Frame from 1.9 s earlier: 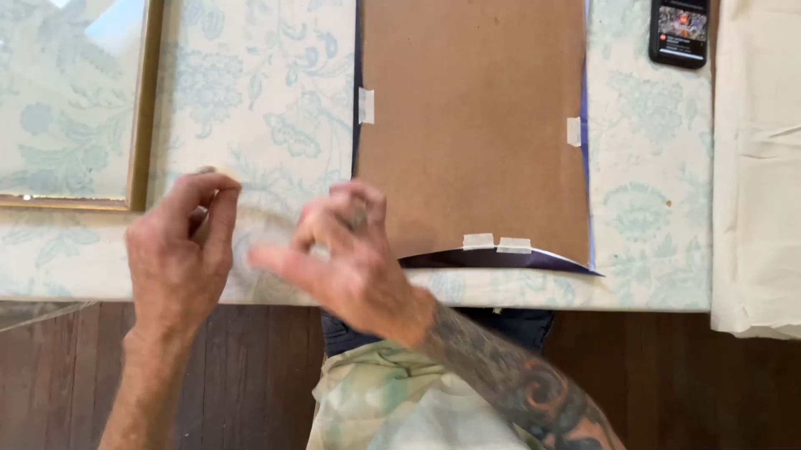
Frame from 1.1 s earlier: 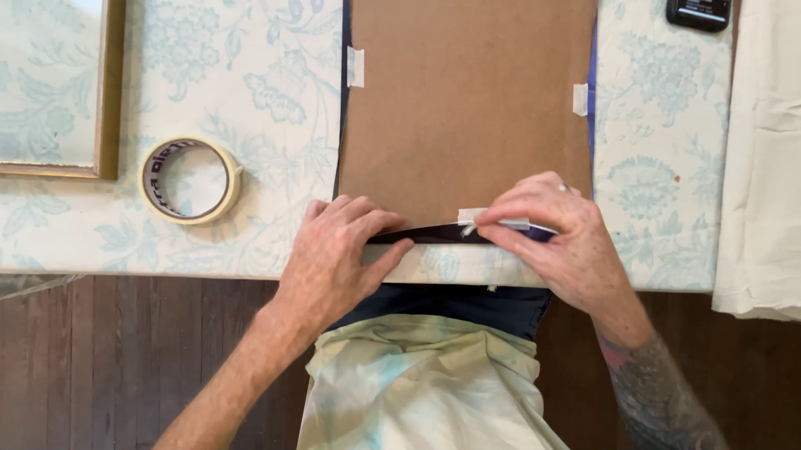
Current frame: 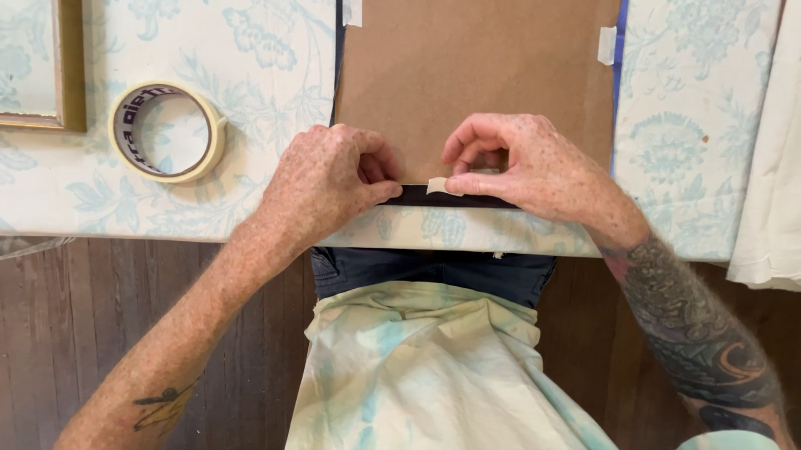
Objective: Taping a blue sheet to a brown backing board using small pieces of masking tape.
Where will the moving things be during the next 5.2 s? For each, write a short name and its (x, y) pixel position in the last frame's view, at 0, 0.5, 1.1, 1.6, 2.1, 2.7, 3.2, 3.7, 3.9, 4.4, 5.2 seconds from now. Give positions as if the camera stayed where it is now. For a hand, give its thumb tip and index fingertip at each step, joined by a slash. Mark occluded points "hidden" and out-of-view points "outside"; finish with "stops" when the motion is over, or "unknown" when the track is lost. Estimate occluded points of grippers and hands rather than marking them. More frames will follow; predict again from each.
blue sheet: (436, 199) (438, 200) (439, 199) (440, 198) (439, 198) (438, 198) (429, 197) (441, 197) (443, 197) (459, 197) (466, 194)
left hand: (395, 193)/(395, 185) (394, 193)/(393, 185) (394, 194)/(393, 184) (393, 192)/(394, 184) (393, 192)/(394, 184) (393, 194)/(394, 184) (391, 193)/(392, 183) (393, 192)/(393, 186) (394, 191)/(394, 185) (435, 224)/(430, 189) (442, 224)/(430, 189)
right hand: (445, 185)/(448, 172) (443, 186)/(445, 174) (438, 185)/(445, 173) (434, 187)/(446, 171) (435, 188)/(448, 174) (432, 188)/(448, 175) (423, 193)/(444, 168) (437, 192)/(444, 169) (437, 191)/(442, 166) (433, 191)/(443, 167) (495, 179)/(445, 166)

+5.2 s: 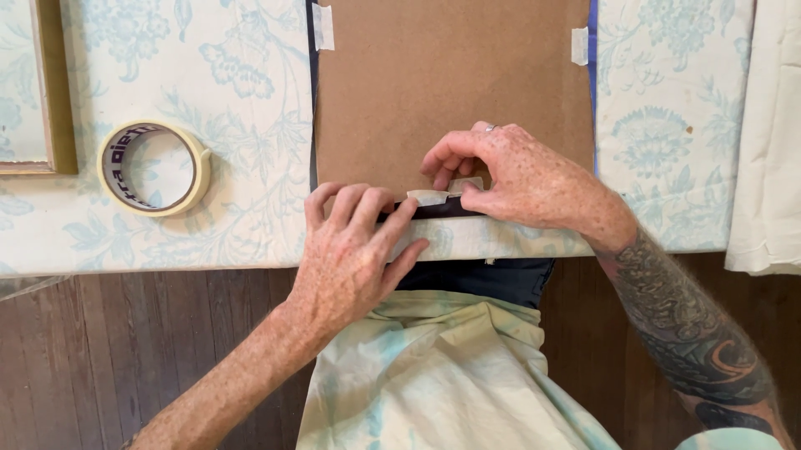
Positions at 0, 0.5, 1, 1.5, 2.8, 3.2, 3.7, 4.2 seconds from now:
left hand: (426, 236)/(411, 202) (421, 205)/(407, 207) (420, 198)/(403, 206) (415, 191)/(392, 186) (395, 186)/(406, 191) (404, 193)/(405, 186) (418, 192)/(402, 185) (407, 187)/(400, 188)
right hand: (476, 187)/(426, 178) (439, 200)/(426, 184) (432, 203)/(448, 193) (429, 200)/(454, 196) (422, 201)/(459, 197) (421, 200)/(451, 198) (421, 198)/(455, 194) (428, 197)/(457, 191)

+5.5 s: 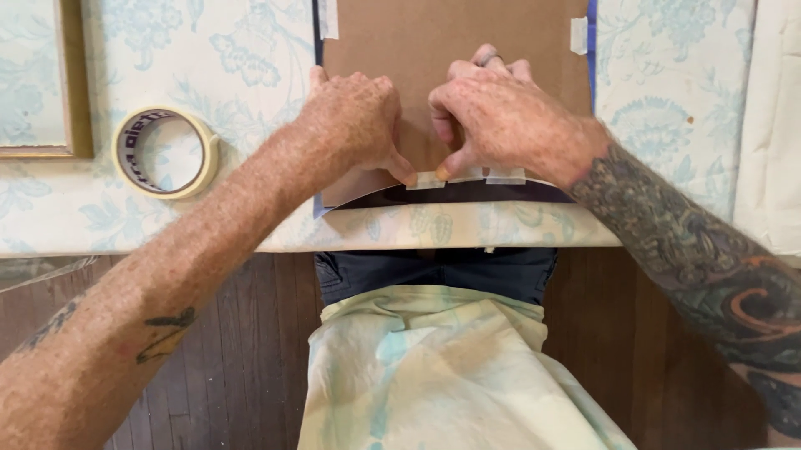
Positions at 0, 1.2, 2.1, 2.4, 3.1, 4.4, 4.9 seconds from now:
small piece of masking tape: (425, 180) (434, 177) (441, 176) (438, 174) (432, 175) stops
blue sheet: (451, 194) (450, 193) (467, 188) (469, 188) (450, 190) (448, 189) (460, 189)
left hand: (418, 188)/(380, 153) (445, 246)/(425, 176) (453, 250)/(451, 187) (460, 238)/(447, 178) (434, 239)/(435, 204) (406, 180)/(417, 169) (371, 203)/(334, 144)
right hand: (442, 181)/(457, 150) (484, 191)/(451, 169) (486, 166)/(469, 155) (493, 166)/(475, 157) (494, 201)/(472, 186) (467, 171)/(452, 164) (547, 185)/(557, 135)

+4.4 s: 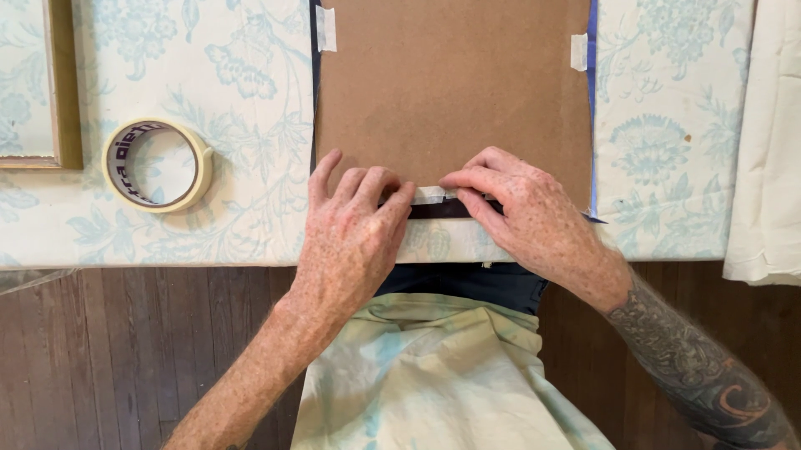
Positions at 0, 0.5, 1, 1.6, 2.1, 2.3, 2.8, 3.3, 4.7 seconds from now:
left hand: (398, 201)/(409, 190) (362, 223)/(326, 164) (339, 230)/(313, 185) (408, 207)/(407, 196) (407, 208)/(406, 193) (408, 210)/(407, 193) stops
right hand: (459, 193)/(444, 184) (539, 209)/(549, 159) (532, 228)/(530, 198) (452, 195)/(437, 188) (454, 192)/(436, 186) (451, 195)/(438, 191) (462, 182)/(444, 179) (448, 192)/(441, 188) (450, 179)/(442, 171)

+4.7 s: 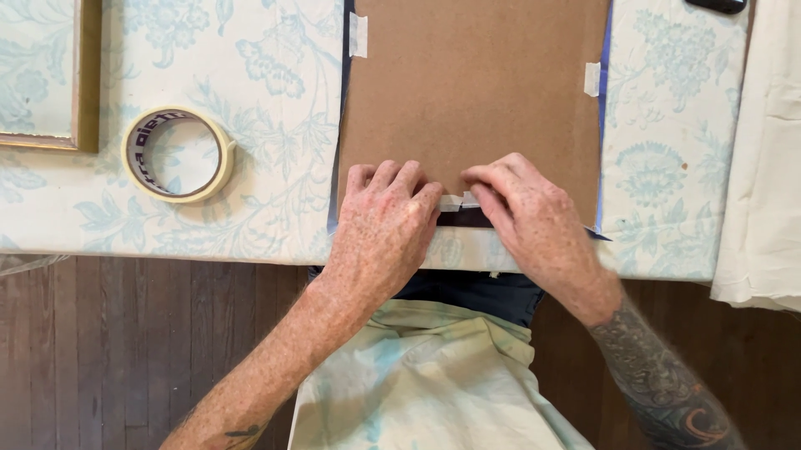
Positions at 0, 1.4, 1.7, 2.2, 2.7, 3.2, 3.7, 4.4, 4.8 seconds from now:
left hand: (429, 213)/(431, 203) (449, 205)/(443, 204) (445, 201)/(438, 202) (446, 199)/(434, 203) (444, 201)/(440, 209) (446, 198)/(446, 203) (449, 201)/(451, 201) (451, 201)/(449, 199) (438, 222)/(429, 210)
right hand: (472, 187)/(465, 179) (485, 203)/(478, 193) (472, 203)/(473, 192) (471, 209)/(476, 196) (467, 209)/(474, 195) (468, 208)/(473, 197) (473, 209)/(477, 200) (470, 209)/(478, 200) (475, 210)/(469, 193)

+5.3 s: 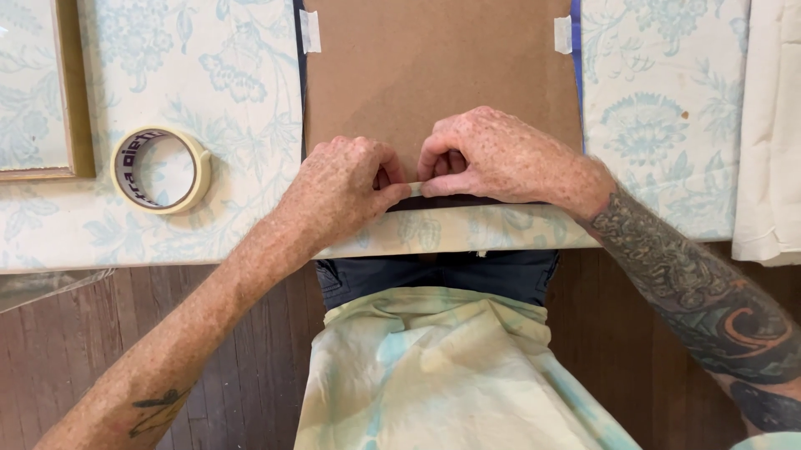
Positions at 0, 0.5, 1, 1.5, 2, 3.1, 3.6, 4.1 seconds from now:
blue sheet: (438, 202) (432, 200) (425, 200) (422, 200) (422, 201) (431, 201) (438, 198) (447, 199)
left hand: (405, 194)/(399, 191) (399, 188)/(395, 187) (398, 188)/(396, 188) (398, 181)/(395, 184) (394, 180)/(389, 187) (396, 194)/(360, 187) (408, 178)/(363, 167) (363, 164)/(361, 158)
right hand: (419, 192)/(432, 184) (423, 183)/(437, 178) (422, 187)/(437, 177) (421, 186)/(435, 178) (418, 188)/(434, 179) (418, 188)/(437, 168) (432, 180)/(437, 164) (452, 144)/(456, 139)

